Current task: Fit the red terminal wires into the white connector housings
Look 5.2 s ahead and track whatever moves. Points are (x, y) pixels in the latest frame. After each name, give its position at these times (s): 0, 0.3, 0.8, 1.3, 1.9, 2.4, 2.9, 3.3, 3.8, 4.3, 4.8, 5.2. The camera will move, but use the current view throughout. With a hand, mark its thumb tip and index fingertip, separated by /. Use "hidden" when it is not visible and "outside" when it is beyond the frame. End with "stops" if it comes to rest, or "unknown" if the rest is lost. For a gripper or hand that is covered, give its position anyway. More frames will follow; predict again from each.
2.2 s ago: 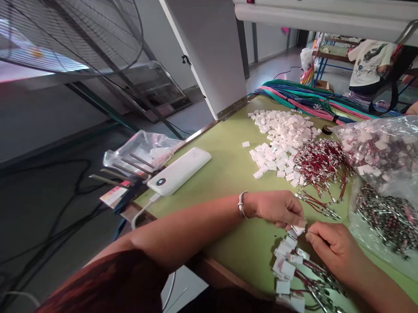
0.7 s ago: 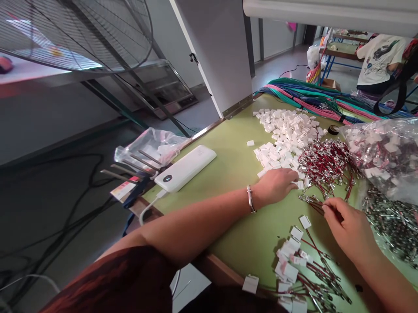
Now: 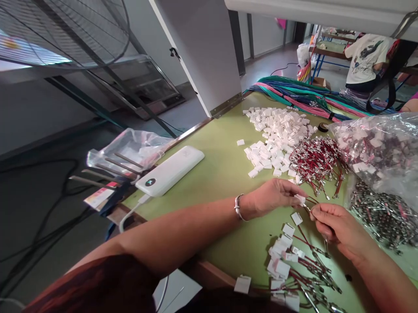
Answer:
white connector housing: (300, 200) (303, 206) (304, 209) hidden hidden hidden hidden hidden hidden hidden hidden hidden
white connector housing: hidden hidden hidden hidden (286, 184) (297, 192) (301, 203) (302, 208) (304, 202) (304, 204) (300, 211) (289, 228)
red terminal wire: hidden hidden hidden hidden (316, 202) (310, 208) (311, 210) (309, 214) (311, 206) (311, 206) (309, 217) (306, 240)
left hand: (304, 205)/(307, 199) (302, 207)/(313, 208) (306, 215)/(314, 212) (294, 183)/(294, 177) (287, 188)/(290, 185) (301, 191)/(300, 189) (304, 209)/(303, 202) (307, 211)/(304, 207) (306, 203)/(304, 201) (307, 207)/(304, 203) (302, 191)/(305, 191) (294, 185)/(293, 182)
right hand: (311, 208)/(312, 221) (311, 213)/(314, 221) (308, 214)/(316, 234) (302, 235)/(304, 247) (317, 204)/(316, 208) (312, 210)/(313, 223) (312, 212)/(311, 224) (306, 215)/(308, 229) (310, 209)/(310, 221) (312, 208)/(314, 221) (307, 217)/(309, 232) (311, 204)/(312, 208)

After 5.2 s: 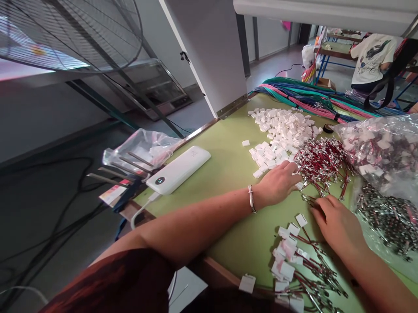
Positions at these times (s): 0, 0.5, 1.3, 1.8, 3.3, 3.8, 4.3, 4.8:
white connector housing: (300, 185) (300, 187) (302, 198) (303, 198) (295, 225) (295, 225) (295, 225) hidden
red terminal wire: hidden (312, 203) (317, 212) (316, 206) hidden hidden hidden hidden
white connector housing: hidden hidden hidden hidden (281, 164) (290, 180) (302, 200) (304, 198)
red terminal wire: hidden hidden hidden hidden (311, 201) (315, 206) (312, 212) (314, 217)
left hand: (298, 186)/(297, 183) (302, 190)/(308, 181) (304, 195)/(307, 194) (306, 198)/(306, 196) (278, 173)/(278, 178) (289, 181)/(296, 180) (308, 195)/(306, 194) (309, 199)/(308, 197)
right hand: (316, 206)/(317, 210) (317, 208)/(315, 211) (317, 212)/(314, 218) (323, 208)/(322, 215) (317, 205)/(317, 208) (320, 208)/(317, 212) (315, 212)/(315, 224) (312, 212)/(316, 226)

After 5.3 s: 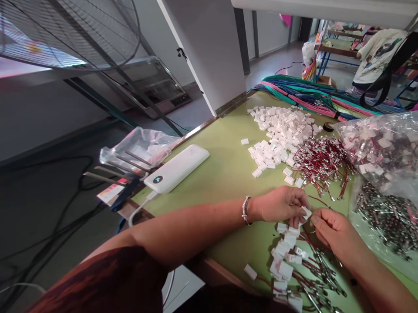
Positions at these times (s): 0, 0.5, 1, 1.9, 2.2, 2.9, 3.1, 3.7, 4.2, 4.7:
white connector housing: (298, 183) (300, 185) (299, 190) (300, 199) (304, 205) (294, 228) hidden hidden hidden hidden
red terminal wire: (319, 200) (315, 198) (320, 203) (313, 206) (314, 207) (307, 229) hidden hidden hidden hidden
red terminal wire: hidden hidden hidden hidden hidden hidden hidden hidden (316, 204) (309, 197)
left hand: (312, 217)/(310, 214) (298, 186)/(301, 183) (296, 194)/(306, 189) (306, 194)/(305, 199) (311, 206)/(306, 204) (309, 231)/(306, 228) (313, 230)/(302, 238) (311, 206)/(318, 203) (304, 203)/(313, 205) (306, 199)/(304, 204)
right hand: (307, 217)/(316, 232) (320, 201)/(317, 200) (322, 206)/(320, 208) (322, 212)/(317, 215) (322, 213)/(323, 227) (322, 214)/(328, 228) (346, 192)/(348, 200) (337, 202)/(341, 212) (336, 200)/(340, 211) (358, 201)/(356, 200)

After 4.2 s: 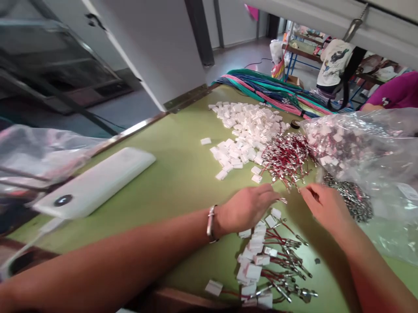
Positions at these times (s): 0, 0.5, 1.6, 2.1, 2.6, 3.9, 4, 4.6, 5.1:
red terminal wire: (280, 200) (274, 194) (270, 196) (276, 206) (260, 210) (274, 204) (274, 204) hidden hidden
small metal fuse: hidden hidden (279, 197) (280, 208) (276, 212) (286, 214) (286, 214) hidden hidden
red terminal wire: hidden hidden hidden hidden hidden (283, 231) (283, 242) (287, 213) (295, 199)
left hand: (271, 201)/(279, 201) (273, 196)/(272, 201) (277, 200)/(275, 206) (276, 206)/(277, 212) (266, 180)/(271, 183) (284, 234)/(287, 241) (286, 244)/(286, 253) (289, 208)/(280, 223) (295, 201)/(296, 209)
right hand: (301, 192)/(305, 202) (320, 190)/(319, 189) (284, 201)/(277, 201) (279, 209)/(278, 216) (283, 210)/(280, 214) (330, 184)/(327, 189) (333, 185)/(333, 193) (321, 189)/(322, 193) (309, 204)/(302, 202)

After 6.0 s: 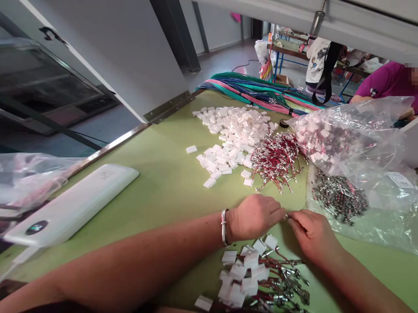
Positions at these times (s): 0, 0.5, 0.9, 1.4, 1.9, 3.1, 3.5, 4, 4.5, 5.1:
red terminal wire: (284, 216) (277, 221) (264, 227) stops
small metal fuse: (289, 217) (284, 223) (279, 235) stops
red terminal wire: hidden hidden (286, 192) (282, 202) (266, 214) stops
red terminal wire: hidden hidden hidden hidden hidden (270, 165) (274, 178) (283, 197) (282, 199) (285, 205)
small metal fuse: hidden hidden hidden (310, 191) hidden (295, 205) (295, 206) (293, 197) (290, 201) (290, 206)
left hand: (280, 214)/(280, 217) (285, 221)/(277, 221) (279, 209)/(276, 212) (275, 198)/(272, 203) (273, 185)/(272, 189) (270, 162)/(270, 167) (272, 174)/(273, 176) (287, 201)/(285, 206) (286, 204)/(283, 208) (281, 203)/(281, 207)
right hand: (291, 218)/(285, 223) (316, 192)/(318, 191) (320, 187)/(319, 185) (310, 193)/(306, 191) (284, 227)/(280, 230) (299, 209)/(294, 207) (299, 209)/(294, 208) (297, 200)/(292, 201) (295, 207)/(289, 206) (296, 205)/(292, 209)

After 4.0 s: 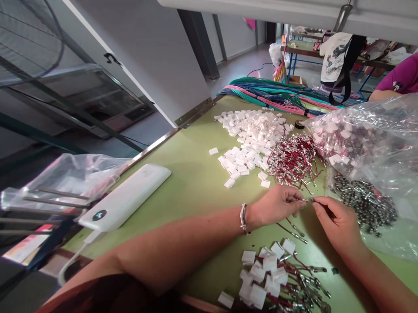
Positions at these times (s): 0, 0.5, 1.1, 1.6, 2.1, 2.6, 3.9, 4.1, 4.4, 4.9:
small metal fuse: (312, 201) (308, 205) (308, 209) hidden hidden hidden hidden hidden hidden hidden
small metal fuse: hidden hidden hidden hidden (308, 205) (304, 224) hidden hidden hidden hidden
red terminal wire: hidden hidden hidden hidden hidden hidden (291, 182) (290, 180) (291, 183) (303, 202)
left hand: (306, 204)/(303, 210) (304, 207)/(301, 211) (299, 206)/(299, 210) (299, 207)/(291, 214) (303, 206)/(301, 213) (296, 221)/(291, 223) (294, 184)/(293, 186) (294, 178)/(291, 184) (293, 177)/(297, 188) (301, 203)/(297, 213)
right hand: (316, 204)/(311, 204) (314, 211)/(307, 210) (315, 209)/(311, 213) (333, 191)/(331, 190) (312, 207)/(308, 209) (308, 222)/(308, 233) (345, 194)/(352, 195) (348, 195)/(349, 198) (343, 193)/(343, 193) (313, 207)/(309, 210)

